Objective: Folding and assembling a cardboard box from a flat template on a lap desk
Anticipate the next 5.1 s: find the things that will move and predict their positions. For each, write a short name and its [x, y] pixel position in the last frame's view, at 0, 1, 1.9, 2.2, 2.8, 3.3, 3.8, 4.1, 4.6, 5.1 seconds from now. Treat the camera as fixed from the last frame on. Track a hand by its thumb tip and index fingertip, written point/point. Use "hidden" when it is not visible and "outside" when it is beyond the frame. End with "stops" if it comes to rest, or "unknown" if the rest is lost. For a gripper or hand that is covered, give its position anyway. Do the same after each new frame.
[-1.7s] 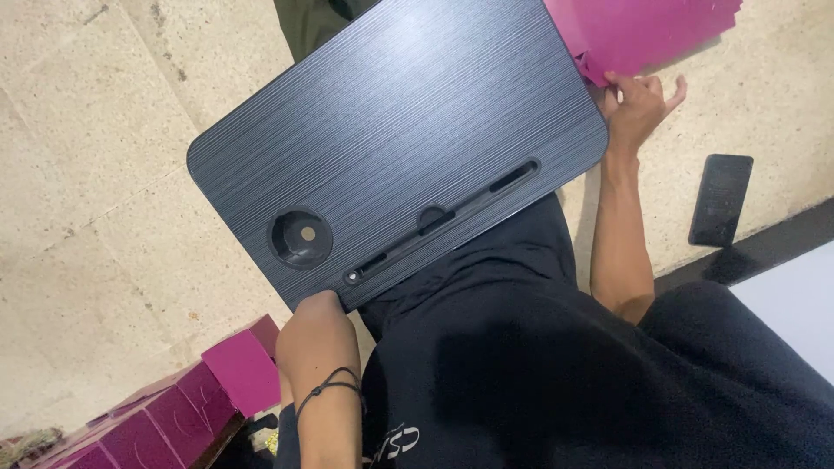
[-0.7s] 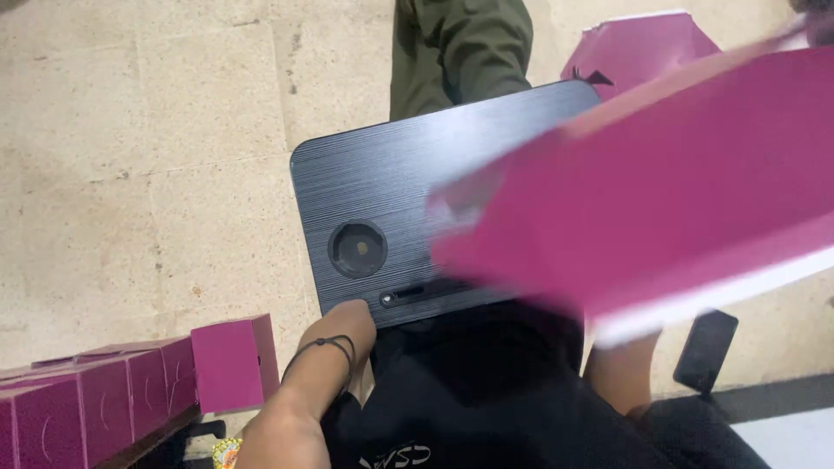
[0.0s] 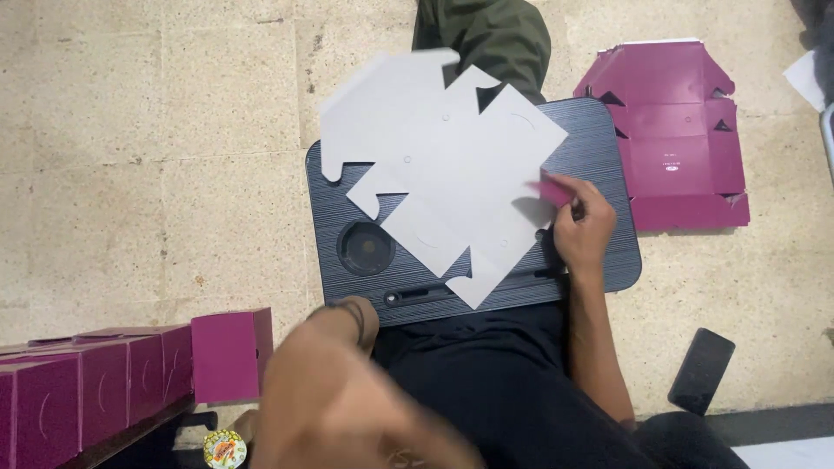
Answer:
magenta and white cardboard box template: [446, 169] [417, 180] [421, 208] [417, 209] [419, 211] [420, 212] [418, 211] [418, 212] [415, 209] [398, 187]
left hand: [511, 279]/[530, 240] [530, 142]/[524, 135] [504, 134]/[494, 135] [504, 132]/[495, 133] [503, 131]/[496, 133] [510, 137]/[499, 137] [507, 130]/[501, 135] [510, 133]/[495, 138] [490, 114]/[481, 118] [443, 83]/[433, 89]
right hand: [561, 197]/[558, 172] [536, 165]/[542, 140] [513, 122]/[526, 135] [513, 125]/[528, 141] [516, 123]/[527, 142] [515, 128]/[524, 142] [515, 131]/[518, 140] [516, 129]/[519, 139] [531, 127]/[525, 114] [518, 164]/[504, 141]

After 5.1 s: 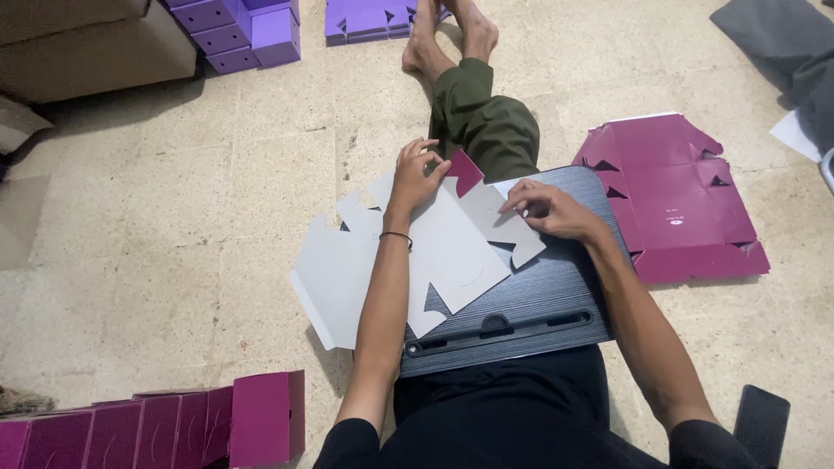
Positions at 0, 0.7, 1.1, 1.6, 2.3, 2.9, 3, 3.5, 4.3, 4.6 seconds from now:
magenta and white cardboard box template: [417, 248] [407, 266] [432, 293] [432, 295] [429, 294] [429, 294] [429, 293] [444, 288] [479, 268] [476, 273]
left hand: [451, 162]/[444, 168] [479, 197]/[467, 168] [489, 208]/[472, 167] [516, 228]/[511, 218] [514, 222]/[510, 218] [512, 220]/[513, 208] [512, 221]/[516, 201] [474, 178]/[481, 150] [483, 234]/[495, 213] [485, 248]/[499, 236]
right hand: [519, 222]/[504, 203] [506, 233]/[505, 206] [519, 223]/[516, 213] [517, 233]/[517, 222] [522, 233]/[529, 258] [511, 244]/[526, 254] [511, 244]/[526, 253] [523, 240]/[536, 254] [572, 255]/[579, 247] [531, 255]/[531, 247]

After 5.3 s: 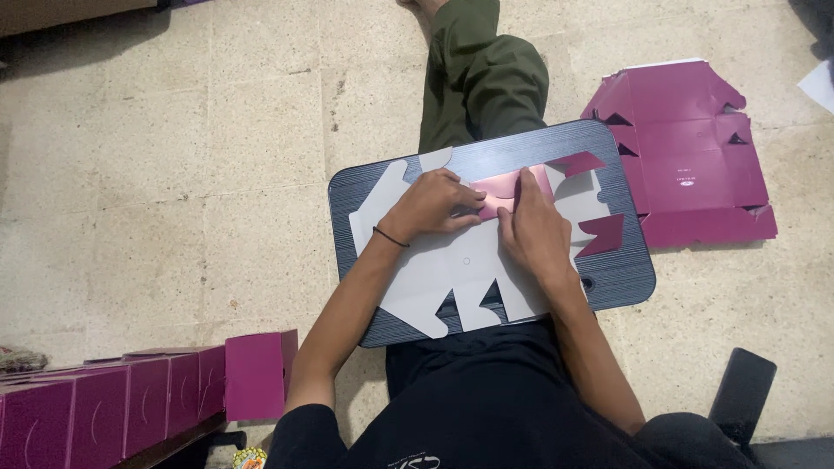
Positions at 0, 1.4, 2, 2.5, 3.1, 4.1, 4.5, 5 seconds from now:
magenta and white cardboard box template: [474, 242] [475, 241] [475, 242] [476, 242] [476, 243] [484, 240] [485, 237] [481, 219]
left hand: [483, 221]/[484, 206] [475, 207]/[473, 200] [486, 226]/[481, 195] [489, 224]/[490, 184] [489, 219]/[495, 180] [490, 218]/[494, 199] [493, 213]/[492, 200] [479, 193]/[477, 182]
right hand: [503, 209]/[523, 171] [504, 199]/[527, 169] [504, 199]/[536, 169] [508, 201]/[529, 172] [509, 199]/[527, 173] [547, 319]/[549, 307] [560, 344]/[563, 328] [548, 324]/[545, 300]

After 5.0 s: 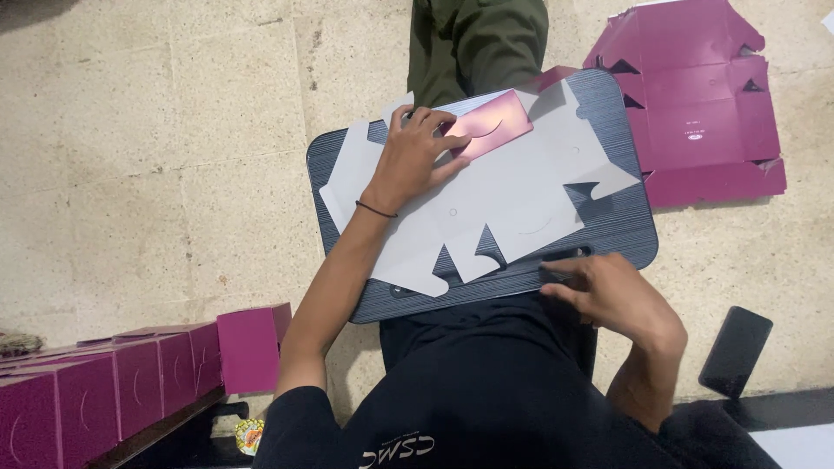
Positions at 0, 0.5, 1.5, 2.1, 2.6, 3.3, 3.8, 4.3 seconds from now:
magenta and white cardboard box template: [472, 186] [475, 199] stops
left hand: [470, 157]/[467, 144] [478, 172]/[480, 158] [499, 207]/[484, 163] [500, 207]/[484, 163] unknown
right hand: [543, 298]/[540, 271] [556, 286]/[554, 253] [480, 299]/[494, 244] [491, 286]/[517, 241] [519, 262]/[553, 230] [530, 253]/[569, 226] [494, 277]/[532, 241] [491, 277]/[525, 240]

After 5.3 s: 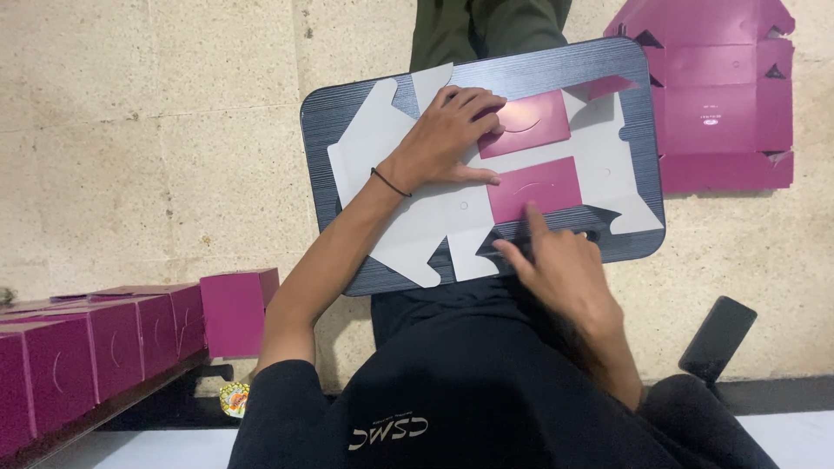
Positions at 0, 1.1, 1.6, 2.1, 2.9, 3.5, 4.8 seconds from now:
magenta and white cardboard box template: [486, 176] [485, 175] [485, 175] [484, 175] [483, 172] [481, 171] [505, 145]
left hand: [503, 183]/[494, 134] [502, 183]/[491, 134] [502, 183]/[491, 133] [503, 183]/[489, 134] [501, 182]/[485, 135] [472, 201]/[500, 132] [507, 175]/[509, 97]
right hand: [502, 242]/[541, 214] [576, 202]/[583, 223] [584, 198]/[590, 220] [541, 209]/[552, 220] [491, 249]/[507, 247] [464, 221]/[493, 225] [539, 181]/[553, 190]

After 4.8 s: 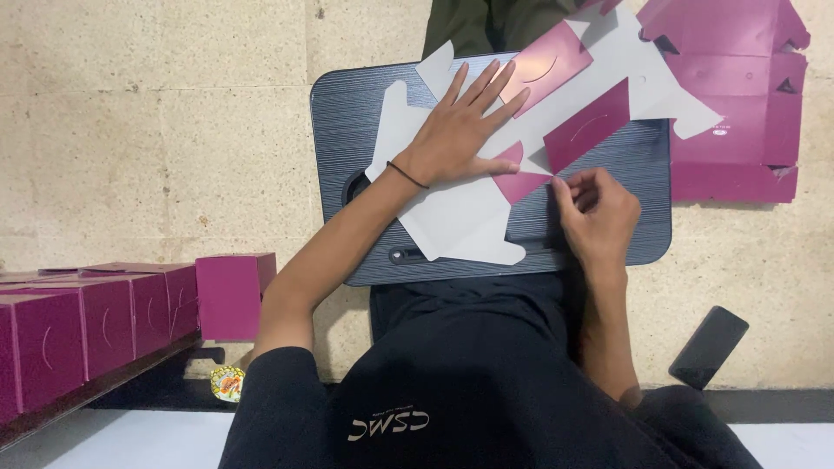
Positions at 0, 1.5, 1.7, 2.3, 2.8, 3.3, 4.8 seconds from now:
magenta and white cardboard box template: [521, 141] [521, 143] [520, 142] [521, 142] [520, 140] [500, 153] [496, 153]
left hand: [522, 171]/[530, 92] [521, 174]/[530, 94] [520, 173]/[530, 94] [520, 172]/[529, 93] [518, 170]/[527, 92] [518, 169]/[492, 123] [517, 171]/[490, 120]
right hand: [553, 179]/[567, 189] [513, 203]/[529, 213] [543, 183]/[554, 193] [523, 196]/[539, 204] [508, 190]/[563, 132] [545, 187]/[560, 166] [529, 187]/[544, 201]

